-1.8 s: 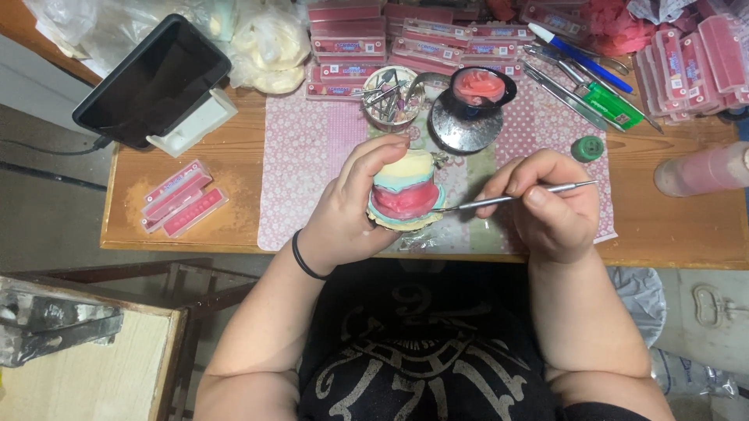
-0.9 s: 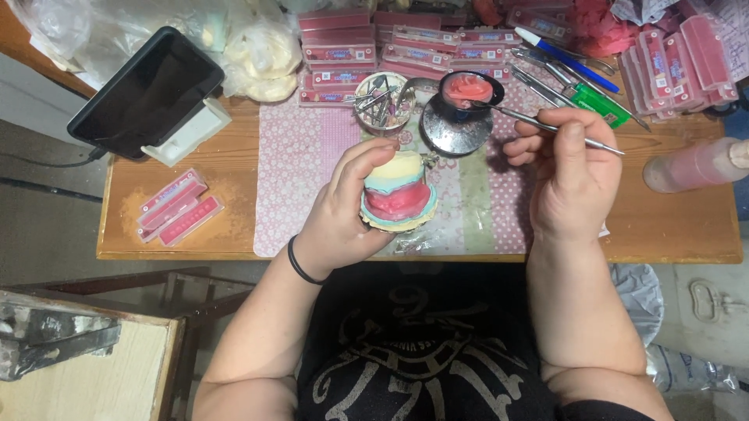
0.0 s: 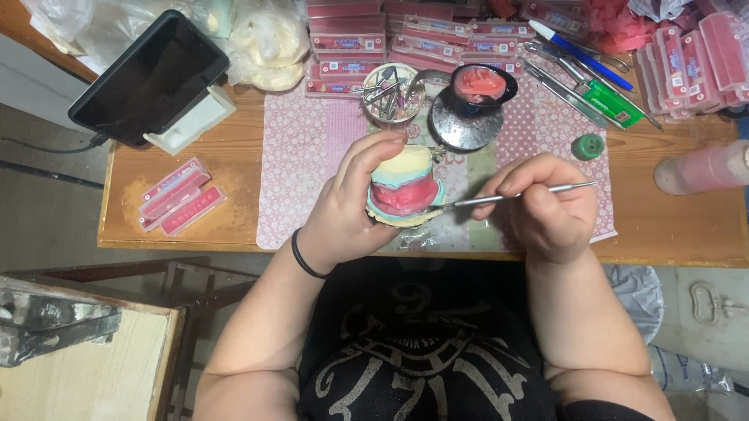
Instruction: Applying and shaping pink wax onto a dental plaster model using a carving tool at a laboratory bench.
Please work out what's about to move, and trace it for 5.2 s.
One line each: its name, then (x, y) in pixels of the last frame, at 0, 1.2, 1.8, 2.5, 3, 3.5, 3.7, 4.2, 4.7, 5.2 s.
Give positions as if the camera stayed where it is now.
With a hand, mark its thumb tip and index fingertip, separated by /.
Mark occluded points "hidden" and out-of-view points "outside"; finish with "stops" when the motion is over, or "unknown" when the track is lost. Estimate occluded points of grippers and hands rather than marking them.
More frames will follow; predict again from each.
metal wax carving tool: (513, 195) (565, 145) (566, 144) (554, 131) (556, 130) (552, 130) (561, 132) (553, 130) (569, 143) (518, 191)
right hand: (530, 193)/(506, 192) (604, 129)/(565, 138) (598, 129)/(573, 138) (573, 128)/(556, 122) (577, 128)/(560, 123) (568, 127)/(555, 123) (582, 126)/(565, 124) (571, 125)/(555, 122) (585, 141)/(569, 133) (534, 183)/(527, 175)

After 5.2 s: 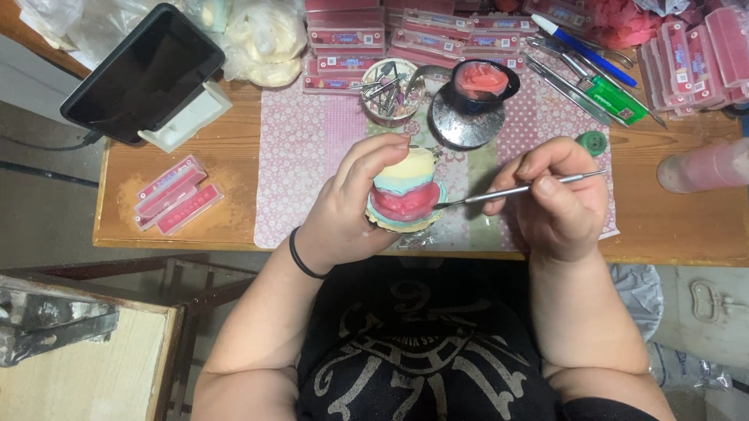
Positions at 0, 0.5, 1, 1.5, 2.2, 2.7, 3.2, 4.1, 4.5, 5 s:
dental plaster model with pink wax: (406, 191) (406, 191) (408, 189) (401, 191) (398, 188) (397, 182) stops
metal wax carving tool: (520, 189) (523, 186) (549, 163) (577, 122) (556, 183) (497, 222) (474, 236) (559, 124) (499, 214) (478, 241)
left hand: (416, 213)/(402, 151) (417, 214)/(401, 151) (409, 214)/(402, 153) (425, 221)/(388, 156) (423, 198)/(373, 167) (428, 187)/(386, 163) (432, 189)/(397, 163) (425, 191)/(381, 164) (424, 184)/(383, 163) (424, 182)/(386, 161)
right hand: (536, 181)/(529, 174) (540, 184)/(538, 165) (563, 157)/(555, 149) (590, 115)/(570, 109) (576, 187)/(553, 175) (493, 245)/(485, 227) (457, 258)/(461, 237) (584, 121)/(560, 115) (496, 227)/(486, 209) (463, 251)/(458, 237)

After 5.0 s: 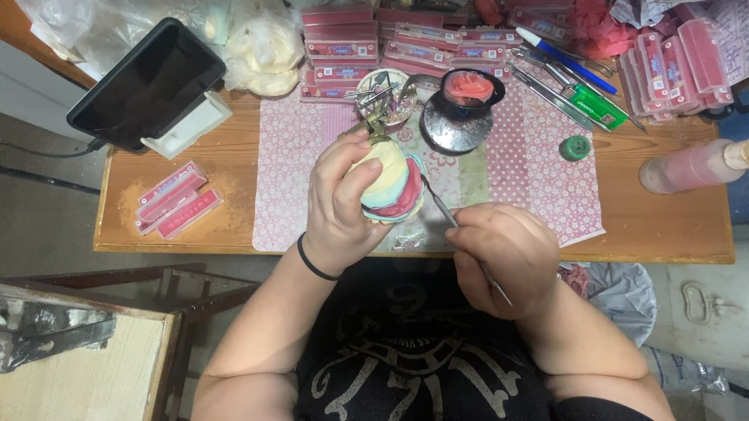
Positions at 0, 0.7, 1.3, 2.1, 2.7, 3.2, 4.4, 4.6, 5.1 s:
metal wax carving tool: (466, 240) (539, 126) (476, 215) (534, 203) (538, 129) (475, 231) (550, 129) (544, 127) (529, 199)
right hand: (452, 249)/(448, 236) (560, 121)/(542, 116) (467, 228)/(457, 211) (529, 191)/(514, 189) (560, 123)/(541, 118) (465, 240)/(456, 227) (577, 127)/(553, 120) (569, 121)/(544, 117) (534, 191)/(512, 194)

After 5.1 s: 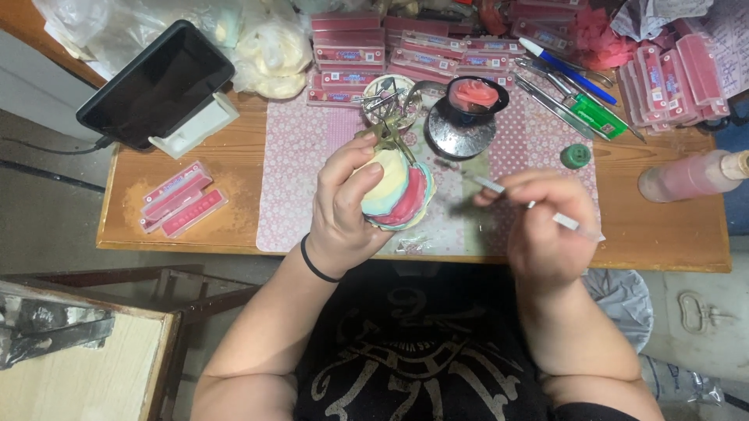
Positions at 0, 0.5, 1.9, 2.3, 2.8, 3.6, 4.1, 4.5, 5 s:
dental plaster model with pink wax: (396, 187) (393, 188) (405, 197) (406, 192) (374, 173) (328, 153) stops
metal wax carving tool: (529, 203) (472, 231) (567, 139) (560, 143) (590, 133) (535, 168) (525, 163) stops
left hand: (419, 195)/(381, 168) (420, 193)/(382, 163) (424, 228)/(389, 162) (424, 222)/(389, 150) (406, 212)/(331, 130) (372, 183)/(270, 122) (369, 187)/(267, 122) (373, 189)/(275, 121) (374, 188)/(278, 119)
right hand: (534, 195)/(512, 198) (465, 249)/(453, 228) (603, 135)/(574, 135) (582, 143)/(567, 139) (586, 155)/(596, 119) (524, 170)/(529, 157) (437, 161)/(439, 139) (440, 149)/(436, 137) (444, 150)/(438, 139)

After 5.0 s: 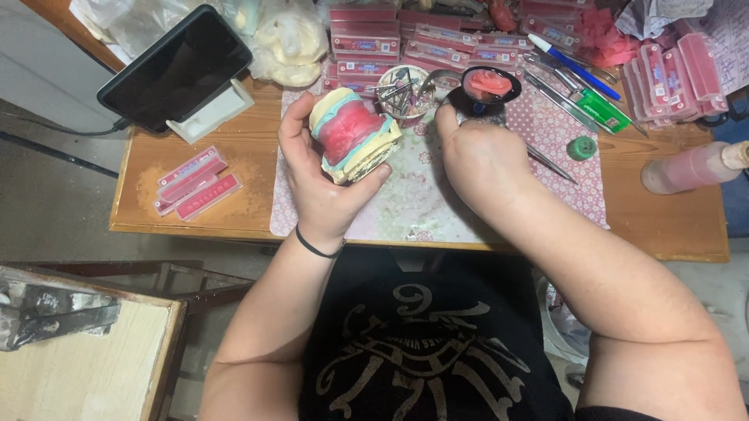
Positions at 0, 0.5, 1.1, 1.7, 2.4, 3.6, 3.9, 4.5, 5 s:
dental plaster model with pink wax: (352, 136) (353, 136) (355, 136) (361, 136) (379, 136) (391, 150) (393, 153) (395, 154) (400, 156)
left hand: (394, 168)/(304, 97) (394, 167)/(306, 99) (386, 167)/(313, 103) (393, 168)/(323, 103) (405, 167)/(338, 102) (415, 186)/(357, 112) (417, 190)/(358, 116) (419, 188)/(361, 117) (424, 187)/(370, 118)
right hand: (458, 137)/(452, 127) (455, 142)/(461, 143) (516, 71)/(510, 71) (672, 84)/(700, 111) (532, 158)/(560, 168) (625, 55)/(613, 57) (619, 48)/(618, 57) (513, 84)/(523, 85) (561, 65)/(574, 70)

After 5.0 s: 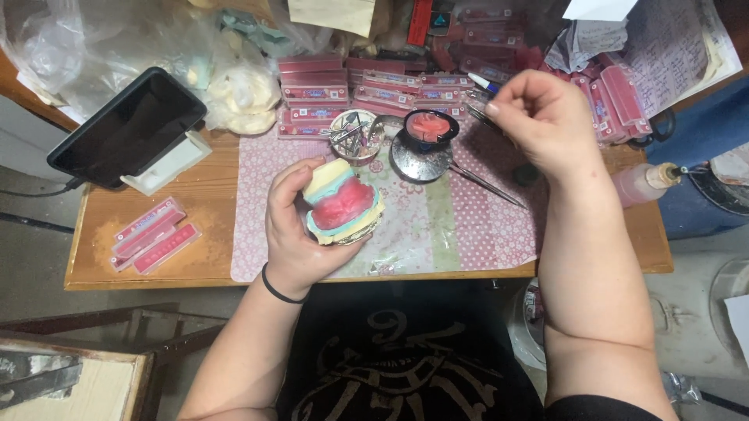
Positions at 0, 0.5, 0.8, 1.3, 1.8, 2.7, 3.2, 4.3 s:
dental plaster model with pink wax: (342, 203) (356, 212) (375, 225) (373, 224) (371, 223) (371, 220) (373, 224) (372, 233)
metal wax carving tool: (482, 184) (487, 187) (514, 184) (493, 182) (488, 180) (508, 155) (499, 154) (487, 197)
left hand: (370, 229)/(308, 173) (385, 243)/(331, 183) (391, 255)/(365, 200) (390, 252)/(370, 184) (385, 254)/(365, 181) (387, 251)/(364, 181) (387, 254)/(368, 184) (384, 275)/(371, 190)
right hand: (488, 107)/(498, 111) (501, 195)/(502, 194) (502, 185)/(494, 167) (499, 176)/(491, 174) (511, 169)/(488, 174) (529, 151)/(514, 147) (511, 146)/(501, 145) (498, 195)/(488, 190)

